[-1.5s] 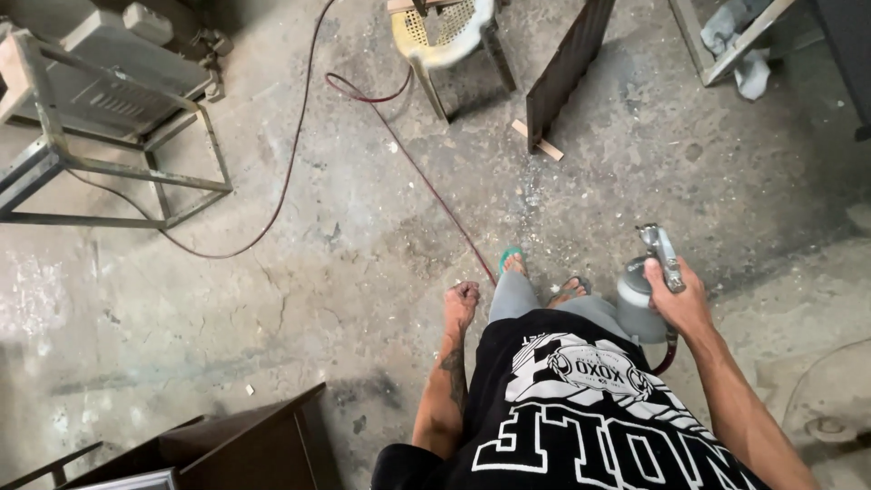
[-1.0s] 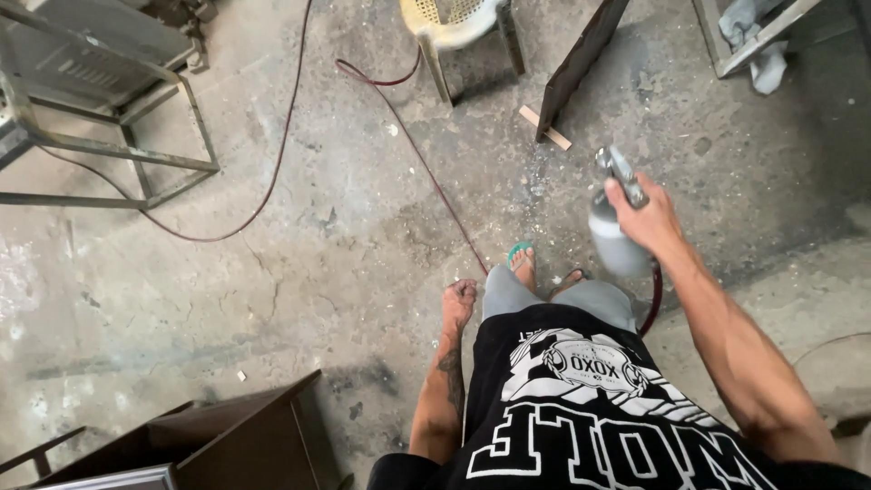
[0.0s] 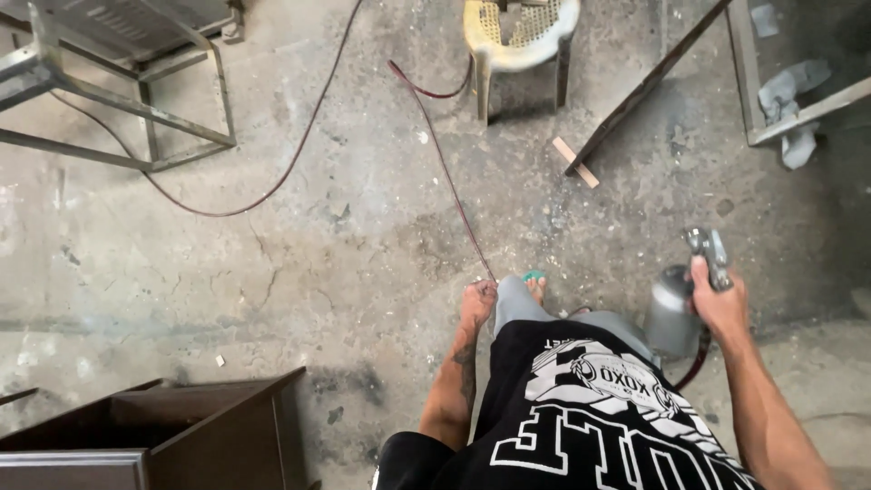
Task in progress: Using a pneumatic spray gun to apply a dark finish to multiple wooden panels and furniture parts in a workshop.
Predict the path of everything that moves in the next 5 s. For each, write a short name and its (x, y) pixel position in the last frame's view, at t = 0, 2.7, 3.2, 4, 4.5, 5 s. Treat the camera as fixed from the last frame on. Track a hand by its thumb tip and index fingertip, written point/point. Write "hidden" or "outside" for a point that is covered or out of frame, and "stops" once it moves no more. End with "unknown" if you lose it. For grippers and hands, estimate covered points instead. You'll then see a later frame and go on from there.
silver pneumatic spray gun with cup and red hose: (687, 289) (482, 184) (424, 82) outside outside outside
cigarette: hidden hidden (238, 11) outside outside outside
right hand: (698, 259)/(688, 280) (470, 174)/(486, 195) (422, 69)/(418, 92) outside outside outside

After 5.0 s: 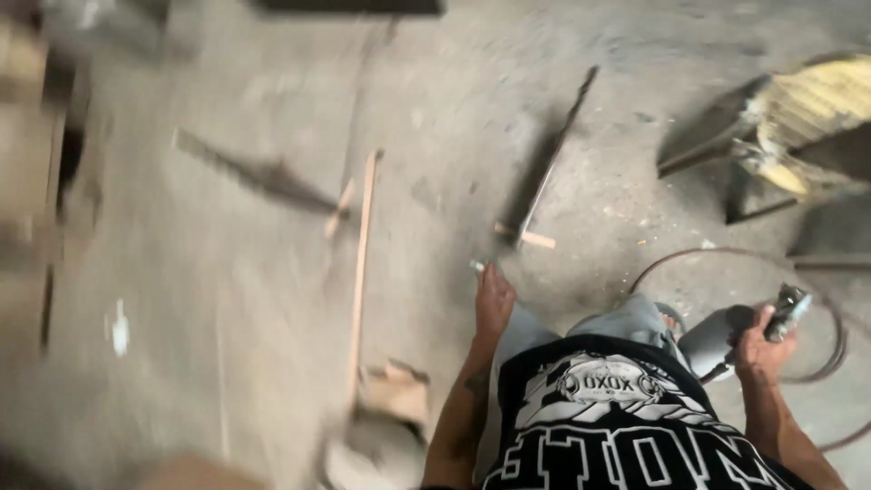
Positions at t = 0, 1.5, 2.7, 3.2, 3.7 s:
silver pneumatic spray gun with cup and red hose: (755, 327) (522, 273) hidden hidden (530, 314)
cigarette: (479, 265) (398, 76) (387, 195) (350, 209) (353, 220)
left hand: (511, 286)/(492, 262) (410, 113)/(413, 81) (408, 221)/(402, 193) (372, 227)/(365, 199) (372, 238)/(366, 215)
right hand: (785, 313)/(777, 307) (533, 268)/(527, 279) unknown

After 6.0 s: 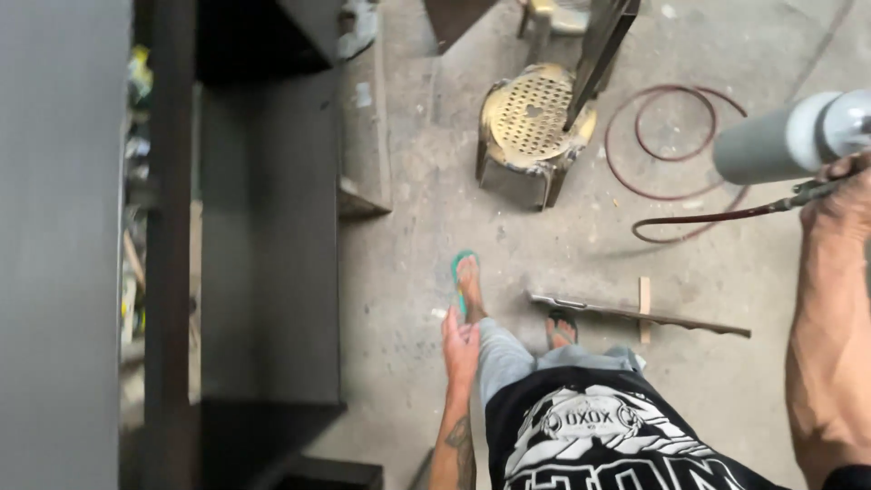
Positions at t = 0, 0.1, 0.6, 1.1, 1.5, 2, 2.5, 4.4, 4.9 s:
silver pneumatic spray gun with cup and red hose: (814, 140) (791, 156) (710, 185) (645, 181) (628, 188) (596, 199) (595, 212) hidden hidden
cigarette: (440, 313) (438, 276) (433, 185) (442, 189) (440, 164) outside outside (454, 273) (487, 276)
left hand: (475, 326)/(451, 308) (472, 290)/(453, 267) (455, 205)/(448, 184) (460, 214)/(456, 184) (474, 188)/(456, 163) (631, 57)/outside (611, 53)/outside (476, 303)/(464, 272) (500, 310)/(500, 279)
right hand: (861, 154)/(859, 147) (841, 160)/(848, 149) (733, 202)/(748, 188) (658, 198)/(683, 183) (622, 199)/(643, 188) (588, 209)/(596, 200) (585, 224)/(596, 210) unknown

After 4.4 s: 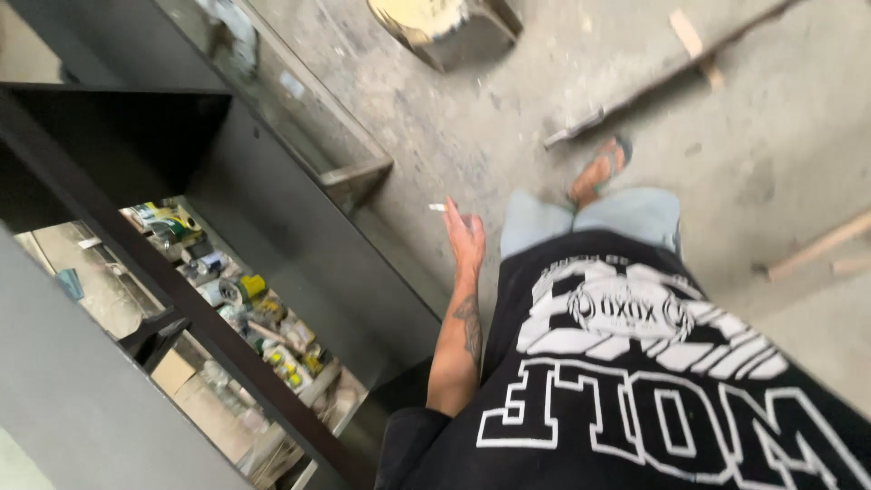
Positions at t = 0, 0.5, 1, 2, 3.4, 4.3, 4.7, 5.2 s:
cigarette: (438, 207) (467, 186) (668, 148) outside outside outside outside outside
left hand: (476, 216)/(447, 198) (502, 205)/(482, 178) (681, 189)/(691, 147) outside outside outside outside outside

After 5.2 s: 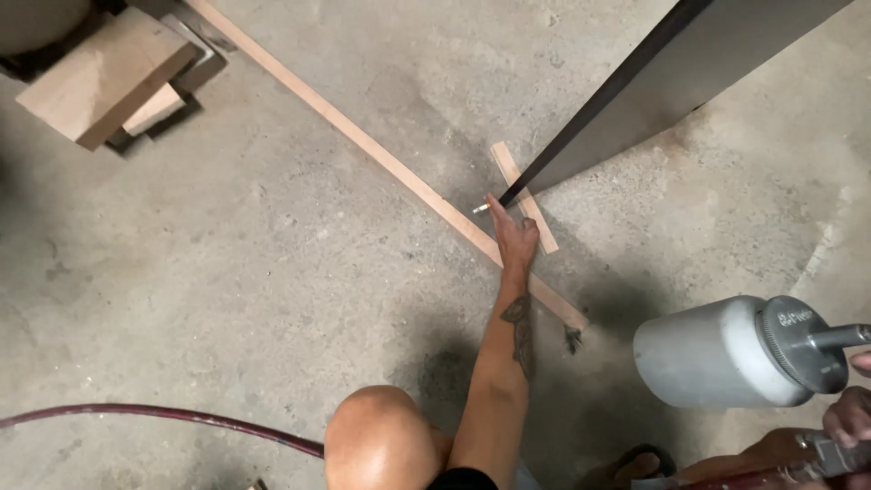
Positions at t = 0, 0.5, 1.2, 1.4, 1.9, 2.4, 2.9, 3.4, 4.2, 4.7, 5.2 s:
silver pneumatic spray gun with cup and red hose: hidden (741, 358) (769, 374) (758, 373) (708, 354) outside hidden hidden outside outside outside
cigarette: (482, 208) (513, 171) outside outside (512, 2) outside hidden outside outside outside outside
left hand: (529, 223)/(487, 194) (575, 188)/(525, 148) (712, 71)/outside outside (576, 102)/outside outside unknown

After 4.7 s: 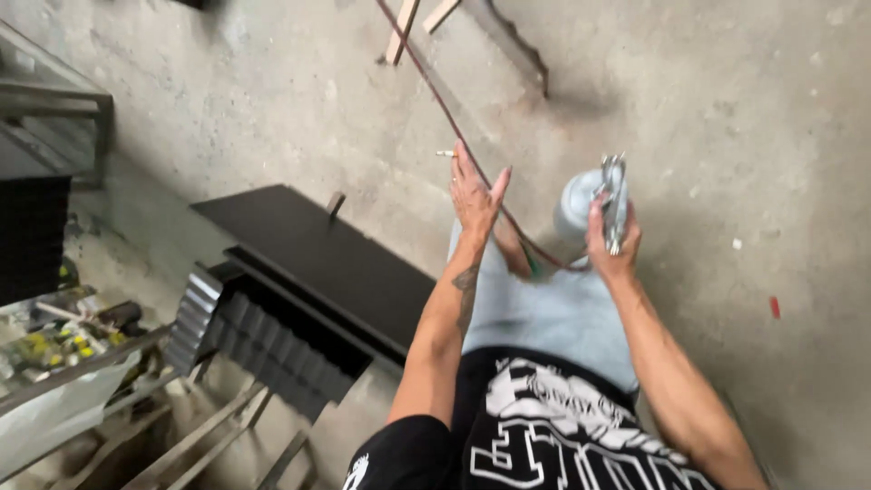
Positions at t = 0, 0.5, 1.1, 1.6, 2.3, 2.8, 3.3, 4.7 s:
silver pneumatic spray gun with cup and red hose: (599, 204) (582, 181) (574, 173) (580, 174) (585, 189) (590, 188) (583, 191) (570, 194)
cigarette: (446, 154) (476, 76) (478, 82) (462, 67) (478, 94) (438, 134) stops
left hand: (509, 167)/(458, 138) (537, 81)/(487, 61) (536, 87)/(485, 71) (534, 63)/(477, 61) (524, 100)/(486, 84) (477, 144)/(446, 124) stops
right hand: (591, 206)/(597, 197) (581, 189)/(583, 179) (574, 177)/(574, 169) (580, 175)/(579, 165) (587, 194)/(583, 182) (596, 203)/(593, 191) (587, 201)/(587, 182) (567, 174)/(569, 175)

